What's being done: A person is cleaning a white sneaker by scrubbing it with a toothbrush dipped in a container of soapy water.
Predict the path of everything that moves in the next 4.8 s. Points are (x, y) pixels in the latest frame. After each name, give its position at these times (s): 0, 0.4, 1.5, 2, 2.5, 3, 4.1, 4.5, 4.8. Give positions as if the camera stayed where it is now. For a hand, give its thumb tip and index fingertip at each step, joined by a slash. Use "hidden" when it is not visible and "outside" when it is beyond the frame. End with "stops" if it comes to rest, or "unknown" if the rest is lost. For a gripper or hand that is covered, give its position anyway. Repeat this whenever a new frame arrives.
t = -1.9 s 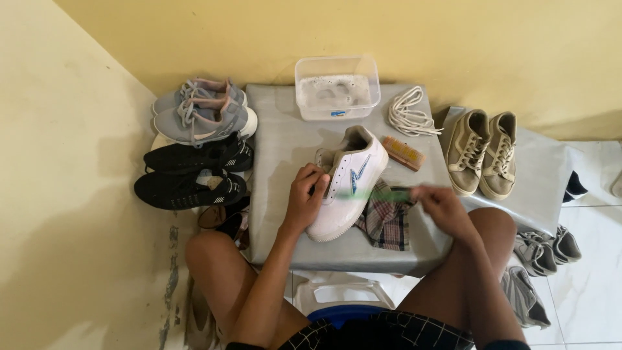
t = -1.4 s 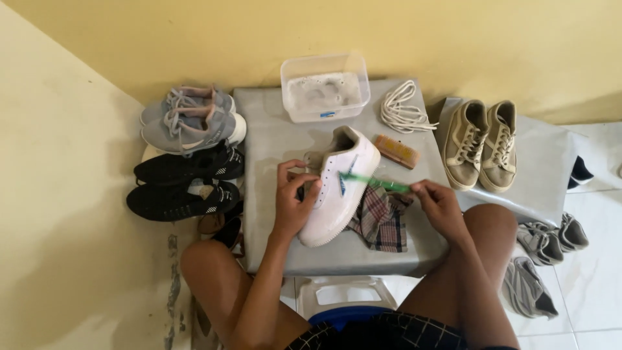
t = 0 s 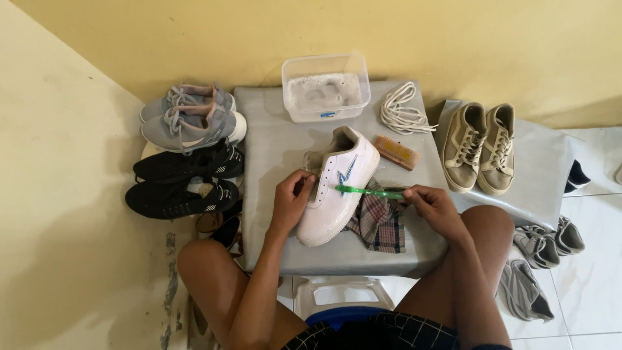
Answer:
green toothbrush: (375, 192) (377, 181) (374, 195) (373, 184) (373, 188) (358, 205) (367, 194) (379, 182) (390, 131)
right hand: (407, 190)/(403, 204) (409, 186)/(404, 197) (404, 195)/(399, 204) (407, 193)/(401, 200) (408, 200)/(399, 204) (379, 210)/(381, 210) (379, 208)/(373, 195) (392, 195)/(386, 183) (399, 149)/(400, 147)

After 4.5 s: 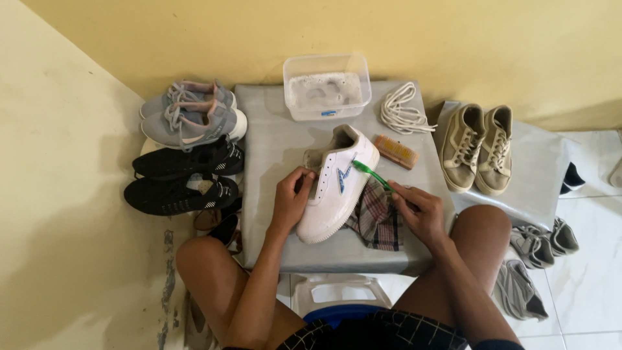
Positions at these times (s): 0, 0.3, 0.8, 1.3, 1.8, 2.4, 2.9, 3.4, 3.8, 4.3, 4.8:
green toothbrush: (380, 180) (391, 129) (346, 92) (343, 93) (363, 75) (384, 144) (378, 192) (380, 190) (384, 178) (378, 184) (373, 172)
right hand: (392, 193)/(387, 180) (400, 147)/(400, 145) (345, 95)/(343, 91) (349, 93)/(348, 90) (375, 92)/(365, 76) (400, 153)/(395, 145) (389, 195)/(382, 187) (389, 195)/(385, 188) (393, 184)/(390, 179) (391, 191)/(386, 185) (393, 193)/(380, 175)

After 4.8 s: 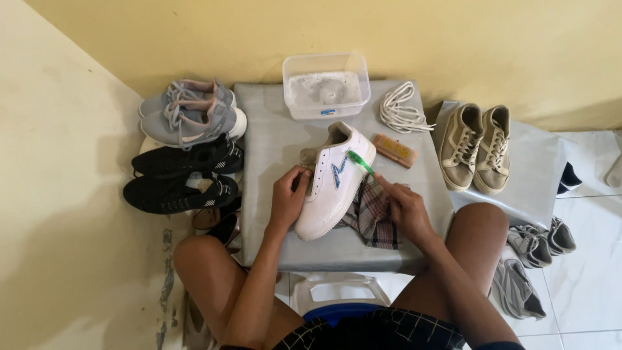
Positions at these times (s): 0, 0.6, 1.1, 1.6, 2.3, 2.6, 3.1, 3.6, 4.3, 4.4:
green toothbrush: (371, 172) (369, 180) (368, 175) (365, 185) (378, 170) (377, 170) (369, 182) (364, 195) (367, 177) (371, 171)
right hand: (391, 192)/(378, 175) (379, 195)/(374, 191) (381, 192)/(376, 184) (376, 196)/(374, 200) (393, 184)/(388, 172) (389, 186)/(384, 176) (378, 193)/(379, 197) (376, 203)/(372, 192) (383, 190)/(378, 176) (383, 189)/(379, 174)

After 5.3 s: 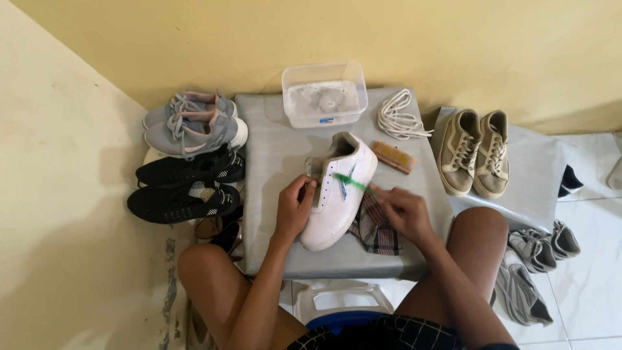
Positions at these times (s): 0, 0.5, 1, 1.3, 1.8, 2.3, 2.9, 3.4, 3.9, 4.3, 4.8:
green toothbrush: (364, 187) (362, 193) (367, 188) (365, 191) (361, 203) (352, 218) (356, 229) (357, 236) (376, 218) (356, 243) (352, 238)
right hand: (380, 197)/(374, 183) (372, 203)/(367, 196) (381, 201)/(375, 190) (380, 203)/(372, 193) (380, 217)/(372, 206) (374, 231)/(362, 220) (376, 244)/(365, 234) (375, 259)/(372, 240) (387, 234)/(383, 224) (375, 255)/(366, 247) (370, 250)/(362, 241)

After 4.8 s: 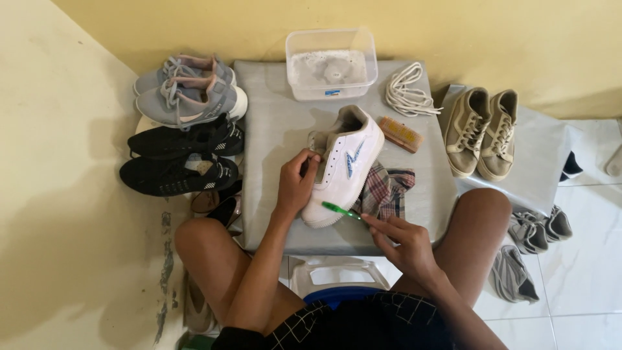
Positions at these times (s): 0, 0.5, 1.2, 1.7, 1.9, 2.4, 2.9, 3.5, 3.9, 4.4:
green toothbrush: (355, 216) (362, 212) (386, 185) (379, 199) (374, 211) (369, 217) (374, 211) (365, 221) (380, 201) (380, 205)
right hand: (373, 228)/(365, 219) (377, 222)/(372, 224) (402, 200)/(396, 191) (395, 215)/(391, 204) (385, 223)/(380, 218) (386, 228)/(380, 220) (385, 223)/(381, 220) (382, 233)/(375, 223) (393, 218)/(388, 205) (391, 220)/(386, 208)

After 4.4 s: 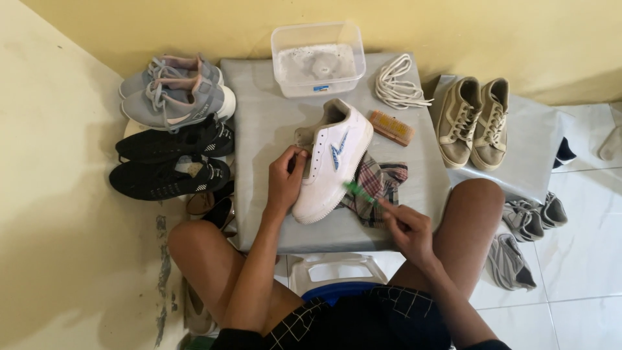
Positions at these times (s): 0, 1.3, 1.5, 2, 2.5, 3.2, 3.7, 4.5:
green toothbrush: (372, 199) (363, 211) (365, 205) (362, 215) (358, 216) (374, 184) (374, 183) (372, 192)
right hand: (384, 214)/(379, 202) (375, 226)/(370, 214) (380, 220)/(374, 209) (374, 227)/(368, 216) (372, 227)/(367, 217) (382, 191)/(380, 181) (383, 189)/(378, 178) (379, 196)/(374, 186)

